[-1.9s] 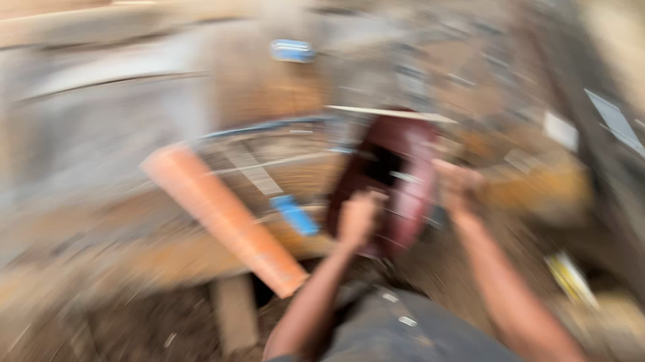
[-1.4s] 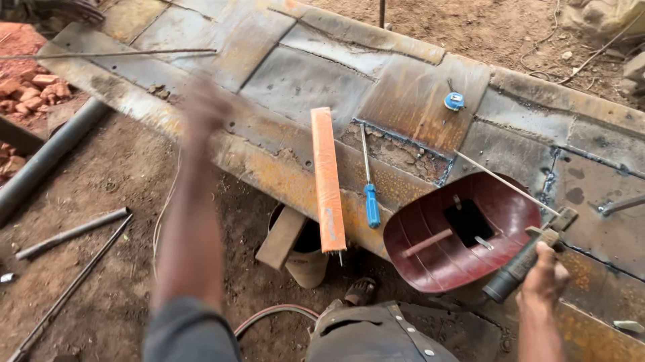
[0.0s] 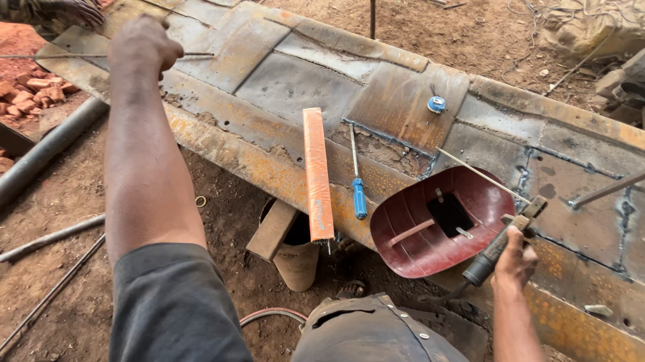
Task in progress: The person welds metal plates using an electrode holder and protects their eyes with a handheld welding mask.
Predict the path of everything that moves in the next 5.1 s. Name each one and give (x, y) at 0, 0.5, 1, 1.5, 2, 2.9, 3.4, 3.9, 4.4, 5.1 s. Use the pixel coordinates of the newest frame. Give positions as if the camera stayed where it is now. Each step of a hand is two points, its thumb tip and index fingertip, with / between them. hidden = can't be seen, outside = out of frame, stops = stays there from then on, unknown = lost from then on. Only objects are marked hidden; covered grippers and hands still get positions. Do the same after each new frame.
electrode holder with welding rod: (504, 242) (507, 242) (507, 238) (507, 240) (547, 259) outside (600, 339) (601, 335) (597, 323) (594, 317)
left hand: (174, 53)/(160, 46) (165, 95)/(146, 88) (222, 57)/(212, 50) (268, 225)/(258, 236) (357, 241)/(348, 241) (372, 202)/(370, 200) (228, 64)/(214, 15) (235, 111)/(226, 70) (285, 97)/(264, 59) (239, 53)/(235, 54)
right hand: (514, 229)/(507, 242) (514, 227)/(508, 240) (515, 224)/(507, 231) (516, 226)/(504, 238) (563, 255)/(546, 254) outside/(617, 348) outside/(590, 326) outside/(589, 320) outside/(580, 313) outside/(577, 309)

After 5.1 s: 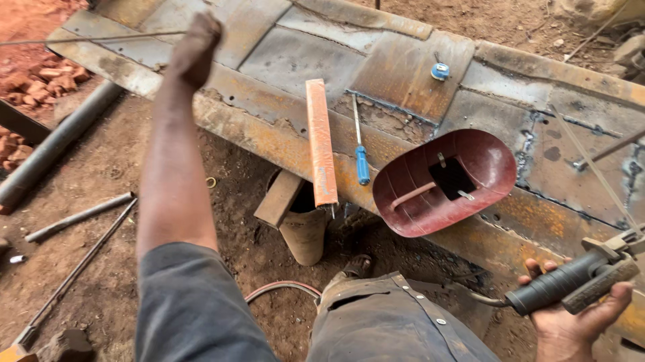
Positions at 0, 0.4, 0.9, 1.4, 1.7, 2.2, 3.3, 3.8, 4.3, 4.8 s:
dark red handheld welding mask: (444, 182) (444, 182) (444, 182) (444, 182) (444, 182) (478, 146) (505, 32) (518, 41) (533, 72) (534, 91)
electrode holder with welding rod: (579, 274) (582, 276) (583, 277) (584, 272) (586, 275) outside (598, 215) (590, 208) (590, 212) (581, 217)
left hand: (214, 17)/(213, 21) (204, 10)/(237, 19) (224, 61)/(253, 65) (223, 77)/(231, 82) (182, 135)/(181, 141) (424, 190)/(420, 176) (472, 99)/(458, 107) (487, 106)/(474, 116) (503, 127)/(492, 136) (507, 146)/(496, 151)
right hand: (628, 290)/(563, 267) (633, 293)/(568, 267) (635, 293)/(568, 267) (636, 289)/(569, 268) (640, 290)/(577, 266) outside (560, 210)/(592, 231) (551, 204)/(585, 224) (550, 206)/(574, 230) (547, 210)/(576, 224)

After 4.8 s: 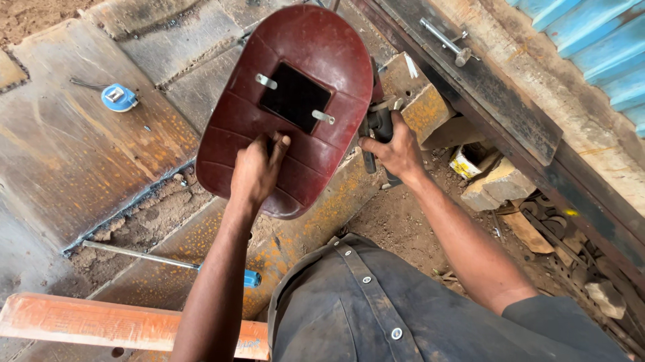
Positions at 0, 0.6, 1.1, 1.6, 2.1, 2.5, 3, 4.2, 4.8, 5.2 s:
dark red handheld welding mask: (285, 112) (283, 106) (281, 109) (281, 110) (281, 111) (279, 112) (279, 112) (273, 116) (100, 125) (108, 118)
electrode holder with welding rod: (377, 123) (377, 121) (372, 122) (371, 122) (370, 120) (370, 120) (370, 120) (364, 115) (448, 105) (481, 65)
left hand: (287, 138)/(276, 141) (286, 134)/(277, 136) (284, 136)/(275, 138) (282, 136)/(273, 139) (283, 137)/(274, 139) (282, 138)/(273, 141) (282, 137)/(272, 143) (272, 139)/(263, 146) (116, 143)/(141, 167) (125, 142)/(146, 167)
right hand: (362, 144)/(376, 126) (363, 144)/(375, 124) (357, 142)/(371, 121) (355, 142)/(370, 126) (354, 141)/(369, 126) (353, 139)/(369, 123) (353, 140)/(369, 124) (353, 139)/(367, 119) (430, 137)/(433, 107) (467, 77)/(474, 25)

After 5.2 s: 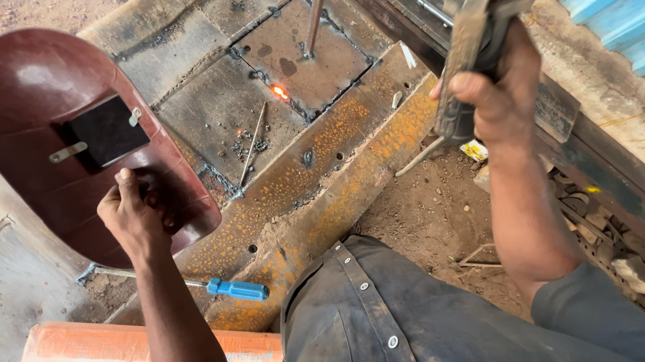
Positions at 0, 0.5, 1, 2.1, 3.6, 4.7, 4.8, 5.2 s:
dark red handheld welding mask: (99, 149) (98, 134) (177, 188) (295, 311) (103, 176) (86, 133) (88, 131) (141, 110)
electrode holder with welding rod: (474, 55) (368, 38) (378, 64) (413, 110) hidden (267, 73) (266, 73) (266, 78)
left hand: (121, 168)/(145, 190) (122, 156)/(148, 179) (189, 198)/(203, 223) (298, 317)/(313, 326) (116, 192)/(139, 210) (103, 147)/(124, 173) (105, 145)/(126, 173) (144, 135)/(160, 151)
right hand: (457, 73)/(464, 9) (349, 48)/(357, 21) (362, 97)/(370, 58) (400, 99)/(387, 112) unknown

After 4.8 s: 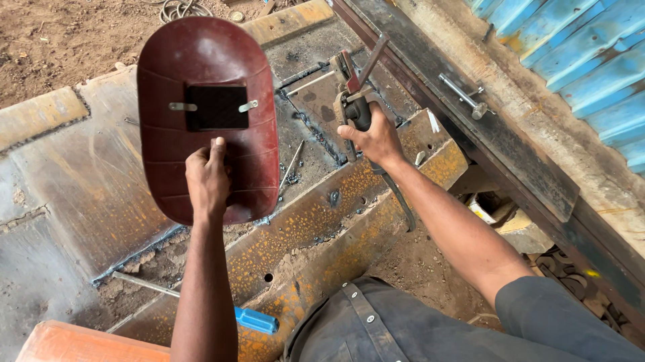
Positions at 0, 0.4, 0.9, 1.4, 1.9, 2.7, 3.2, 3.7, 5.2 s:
dark red handheld welding mask: (208, 122) (252, 114) (212, 103) (267, 110) (287, 123) (286, 123) (283, 123) stops
electrode holder with welding rod: (352, 104) (352, 108) (363, 110) (360, 118) (368, 131) (367, 131) stops
left hand: (217, 136)/(224, 163) (251, 134)/(253, 150) (221, 122)/(230, 148) (265, 129)/(264, 142) (288, 143)/(282, 155) (286, 141)/(281, 157) (284, 143)/(279, 160) stops
right hand: (340, 128)/(358, 116) (340, 129)/(358, 119) (352, 134)/(367, 127) (346, 139)/(364, 128) (349, 140)/(368, 131) (348, 145)/(368, 135) (343, 145)/(366, 126) (344, 145)/(363, 133) (343, 146)/(361, 134)

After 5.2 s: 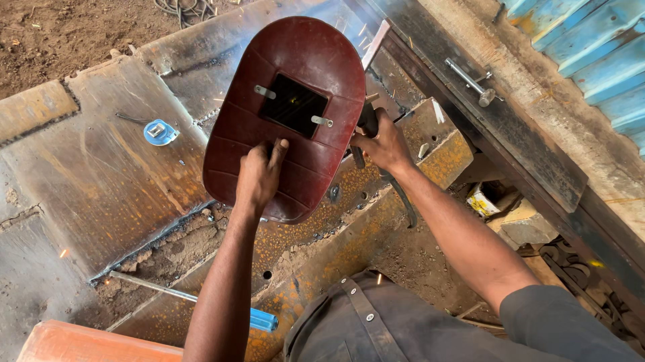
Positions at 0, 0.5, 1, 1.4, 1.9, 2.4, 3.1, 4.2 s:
dark red handheld welding mask: (284, 120) (283, 121) (247, 107) (200, 106) (198, 114) (220, 230) (261, 248) (261, 248)
electrode holder with welding rod: (366, 124) (366, 124) (372, 107) (396, 94) (359, 89) (472, 163) (581, 225) (406, 244)
left hand: (284, 139)/(281, 158) (283, 139)/(278, 154) (251, 134)/(254, 153) (207, 129)/(222, 150) (206, 137)/(220, 161) (219, 238)/(222, 262) (404, 270)/(406, 245) (445, 287)/(433, 275)
right hand: (347, 140)/(365, 127) (346, 138)/(369, 120) (361, 134)/(374, 116) (382, 122)/(389, 101) (348, 111)/(358, 101) (462, 192)/(453, 167) (586, 270)/(547, 218) (444, 322)/(433, 313)

